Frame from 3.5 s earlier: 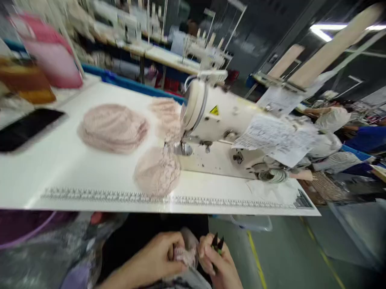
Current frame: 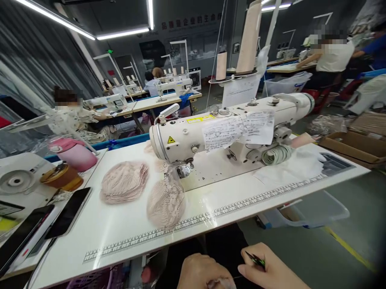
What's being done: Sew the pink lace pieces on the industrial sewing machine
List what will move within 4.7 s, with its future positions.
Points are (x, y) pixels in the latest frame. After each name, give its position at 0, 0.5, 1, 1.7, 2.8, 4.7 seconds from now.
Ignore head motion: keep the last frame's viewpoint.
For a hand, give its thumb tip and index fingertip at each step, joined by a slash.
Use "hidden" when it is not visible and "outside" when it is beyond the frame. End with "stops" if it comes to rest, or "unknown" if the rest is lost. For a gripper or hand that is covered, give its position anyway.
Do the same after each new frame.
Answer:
pink lace piece: (221, 283) (224, 272) (223, 261) (231, 278) (219, 281) (140, 249)
green thread snips: (257, 260) (256, 247) (244, 252) (249, 253) (240, 277) hidden
left hand: (226, 283)/(229, 283) (221, 275)/(224, 268) (219, 277)/(220, 282) (218, 270)/(217, 277) (216, 277)/(217, 279) (119, 228)/(116, 227)
right hand: (238, 264)/(260, 270) (236, 244)/(251, 254) (231, 242)/(235, 259) (235, 243)/(242, 260) (219, 273)/(214, 269) unknown

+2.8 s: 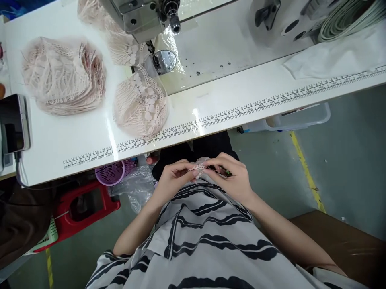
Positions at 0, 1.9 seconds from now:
pink lace piece: (202, 167) (126, 155)
left hand: (202, 172)/(201, 171) (36, 144)/(42, 143)

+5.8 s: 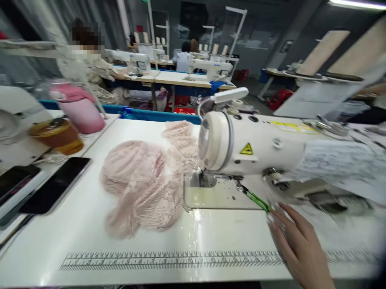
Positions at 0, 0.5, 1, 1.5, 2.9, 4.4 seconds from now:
green thread snips: (256, 199) (247, 194) stops
empty metal bobbin: hidden hidden hidden hidden (298, 239) (344, 123)
right hand: (274, 227)/(269, 211) (281, 226)/(276, 213) (281, 240)/(271, 232) outside/(333, 284) (303, 243)/(308, 238) (373, 116)/(352, 119)

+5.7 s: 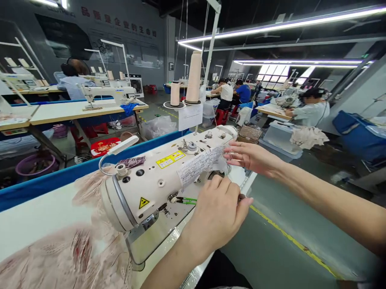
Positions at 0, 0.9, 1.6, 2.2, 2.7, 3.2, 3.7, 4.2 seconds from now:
silver bobbin wound with thread: (242, 198) (234, 191) (227, 184) (234, 185) (235, 171) (219, 160) (215, 159) (214, 159)
left hand: (250, 197)/(239, 202) (241, 189)/(232, 194) (233, 182)/(225, 189) (234, 176)/(233, 193) (232, 160)/(238, 179) (214, 152)/(223, 165) (209, 153)/(219, 163) (211, 150)/(219, 162)
right hand: (228, 146)/(231, 145) (193, 150)/(197, 153) (200, 146)/(201, 149) (196, 143)/(196, 147) (201, 145)/(202, 149) (201, 138)/(202, 142) (198, 139)/(200, 142) (194, 138)/(196, 141)

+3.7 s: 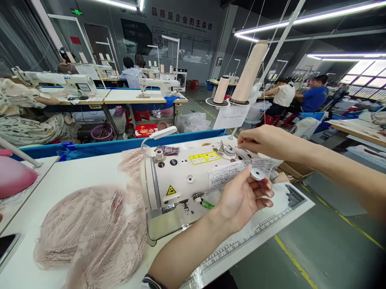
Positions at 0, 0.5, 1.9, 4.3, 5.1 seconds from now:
green thread snips: (206, 205) (206, 205) (206, 205) hidden (244, 155)
silver bobbin wound with thread: (258, 173) (256, 173) (248, 163) (235, 174) (239, 177)
left hand: (251, 165)/(263, 180) (254, 161)/(262, 179) (242, 156)/(255, 163) (228, 170)/(239, 177) (232, 172)/(245, 180)
right hand: (239, 144)/(239, 148) (234, 142)/(235, 147) (232, 141)/(230, 147) unknown

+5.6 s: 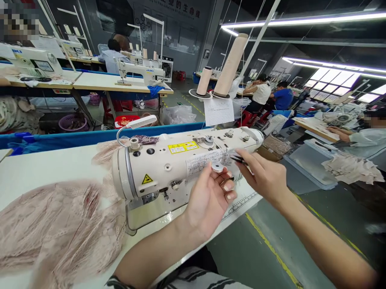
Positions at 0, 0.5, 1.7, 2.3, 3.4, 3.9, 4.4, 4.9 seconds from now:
green thread snips: (240, 160) hidden (188, 189) stops
metal bobbin case: hidden hidden (188, 216) (214, 201) (220, 199) (205, 226) (178, 273) (181, 276)
silver bobbin wound with thread: (217, 167) (197, 203) (172, 232) (172, 232) hidden hidden (168, 276) (169, 278)
left hand: (213, 161)/(222, 170) (201, 195)/(203, 207) (181, 239)/(165, 233) (210, 250)/(205, 235) (174, 257)/(182, 235) (163, 286)/(172, 277) (172, 279)/(164, 257) (175, 280)/(170, 272)
right hand: (238, 163)/(234, 153) (189, 192)/(185, 189) (190, 220)/(188, 213) (214, 205)/(214, 200) (224, 203)/(214, 197) (198, 248)/(189, 244) (180, 274)/(173, 269) (182, 265)/(182, 272)

